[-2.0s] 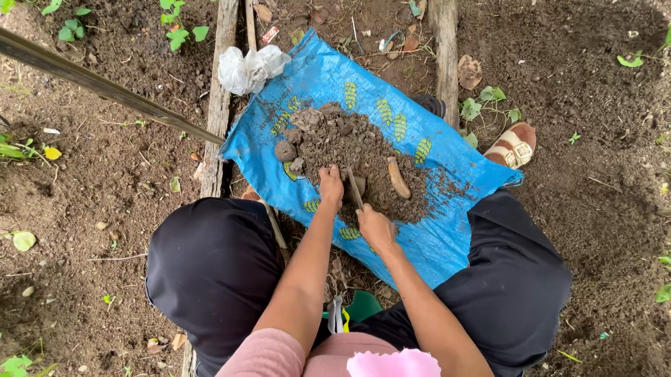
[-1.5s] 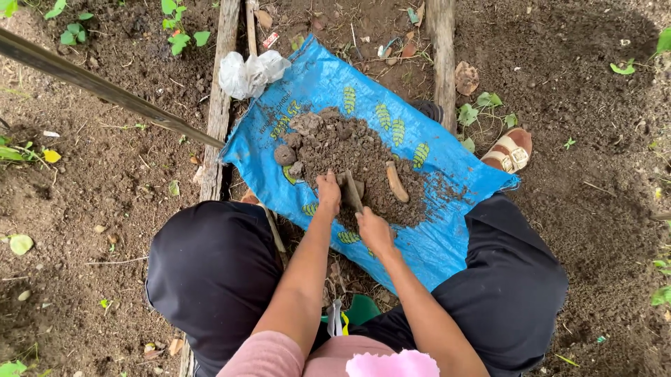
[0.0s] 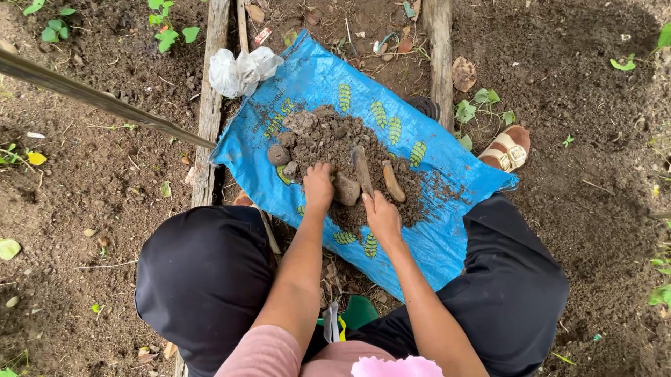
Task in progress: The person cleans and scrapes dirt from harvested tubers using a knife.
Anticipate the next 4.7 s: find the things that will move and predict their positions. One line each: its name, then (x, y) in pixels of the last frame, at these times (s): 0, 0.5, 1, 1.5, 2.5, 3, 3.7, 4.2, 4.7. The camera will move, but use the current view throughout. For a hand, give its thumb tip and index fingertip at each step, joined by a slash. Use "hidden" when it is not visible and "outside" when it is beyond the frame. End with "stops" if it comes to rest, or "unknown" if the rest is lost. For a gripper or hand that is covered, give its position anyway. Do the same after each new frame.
dirt-covered knife: (363, 173) (353, 187) (352, 190) (360, 173) (353, 188) (346, 191) (366, 174) (361, 162) (364, 156)
left hand: (329, 176)/(331, 169) (340, 177)/(337, 179) (339, 176)/(336, 181) (340, 179)/(339, 180) (338, 176)/(338, 177) (317, 195)/(312, 178) (335, 170)/(333, 166) (338, 171)/(339, 169) (336, 169)/(341, 172)
right hand: (366, 196)/(372, 205) (361, 209)/(369, 213) (360, 213)/(367, 218) (364, 200)/(372, 204) (360, 207)/(367, 211) (353, 212)/(361, 214) (368, 197)/(375, 204) (365, 192)/(373, 196) (366, 189)/(373, 193)

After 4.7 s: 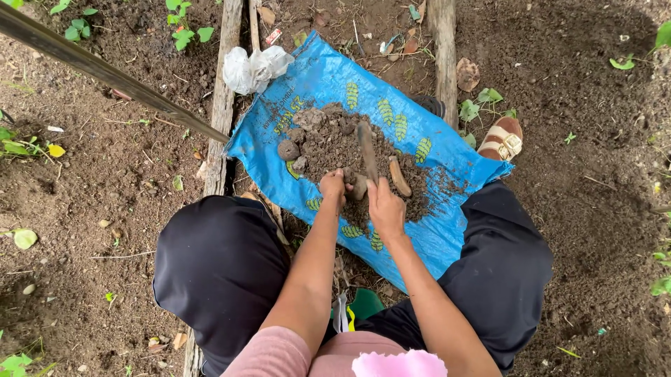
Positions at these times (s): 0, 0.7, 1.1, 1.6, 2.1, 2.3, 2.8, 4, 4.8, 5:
dirt-covered knife: (368, 154) (359, 172) (357, 181) (355, 182) (377, 150) (355, 180) (354, 179) (360, 161) (376, 146) (353, 185)
right hand: (371, 186)/(377, 189) (366, 193)/(375, 199) (360, 198)/(368, 203) (361, 203)/(367, 209) (376, 180)/(380, 186) (359, 200)/(367, 204) (358, 200)/(366, 204) (358, 191)/(367, 194) (373, 180)/(378, 185) (356, 208)/(366, 209)

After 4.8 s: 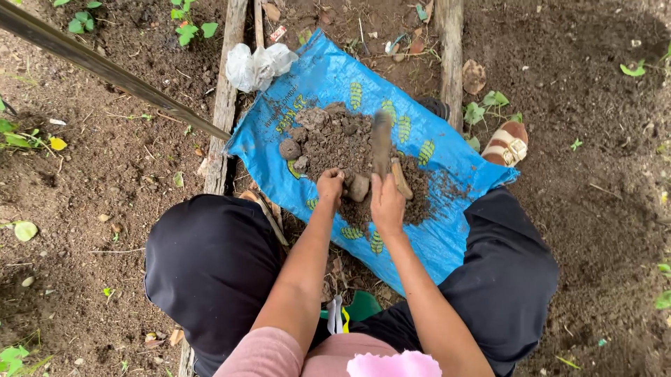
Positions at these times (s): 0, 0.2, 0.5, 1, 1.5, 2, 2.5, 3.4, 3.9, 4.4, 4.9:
dirt-covered knife: (381, 147) (355, 185) (381, 149) (375, 161) (363, 169) (363, 195) (360, 184) (371, 168) (372, 165) (357, 188) (357, 192)
right hand: (376, 180)/(381, 186) (358, 208)/(368, 210) (375, 181)/(380, 188) (377, 187)/(383, 194) (368, 201)/(377, 207) (365, 211)/(374, 213) (367, 205)/(375, 209) (372, 199)/(379, 205) (370, 199)/(377, 200) (361, 212)/(369, 215) (364, 214)/(371, 218)

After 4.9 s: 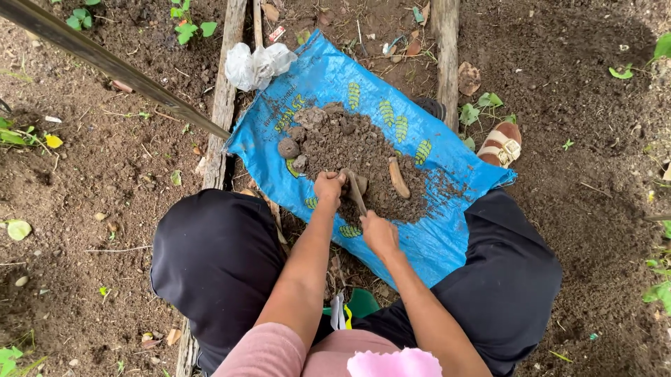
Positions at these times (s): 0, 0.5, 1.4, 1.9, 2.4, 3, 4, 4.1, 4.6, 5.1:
dirt-covered knife: (355, 194) (360, 180) (380, 192) (364, 177) (360, 190) (360, 163) (353, 170) (354, 185) (354, 180) (357, 166)
left hand: (343, 175)/(337, 175) (342, 177)/(339, 179) (337, 180)/(338, 169) (343, 188)/(338, 174) (340, 193)/(342, 179) (343, 190)/(339, 181) (339, 184)/(337, 181) stops
right hand: (362, 215)/(369, 220) (365, 205)/(373, 210) (380, 212)/(384, 220) (368, 204)/(376, 211) (361, 209)/(368, 215) (362, 192)/(368, 198) (357, 199)/(365, 204) (358, 206)/(366, 211) (358, 201)/(365, 205) (361, 193)/(367, 194)

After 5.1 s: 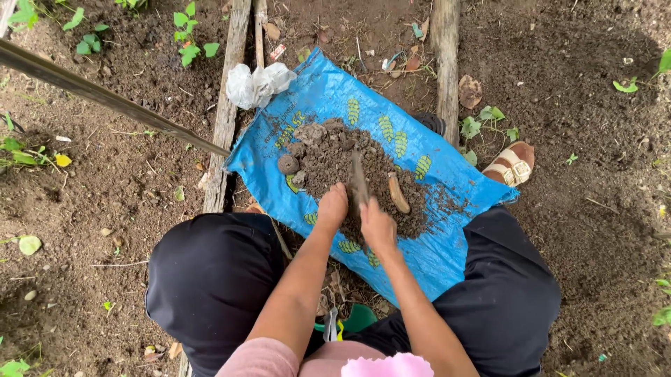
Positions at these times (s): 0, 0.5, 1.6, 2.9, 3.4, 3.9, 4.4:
dirt-covered knife: (360, 179) (365, 167) (361, 175) (370, 174) (368, 173) (366, 175) (348, 188)
left hand: (340, 193)/(339, 190) (340, 196)/(340, 190) (349, 193)/(341, 174) (340, 195)/(340, 194) stops
right hand: (363, 206)/(370, 207) (364, 199)/(371, 203) (362, 199)/(366, 203) (364, 202)/(369, 204) (361, 203)/(366, 202) (360, 203)/(366, 206) (349, 212)/(357, 216)

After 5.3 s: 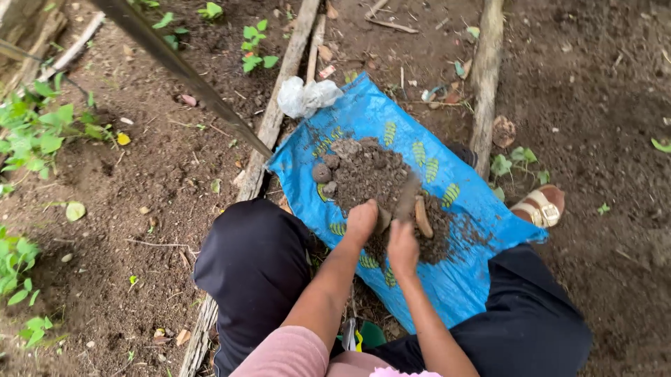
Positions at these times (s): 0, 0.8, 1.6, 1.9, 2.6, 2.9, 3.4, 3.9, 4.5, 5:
dirt-covered knife: (407, 198) (385, 218) (405, 186) (388, 206) (409, 194) (408, 186) (412, 186) (413, 189) (386, 216) (386, 216)
right hand: (395, 223)/(399, 225) (387, 237)/(392, 241) (400, 218)/(404, 224) (394, 228)/(400, 233) (398, 222)/(405, 228) (401, 217)/(407, 223) (403, 217)/(407, 223) (404, 219)/(407, 224) (390, 233)/(396, 239) (387, 235)/(394, 242)

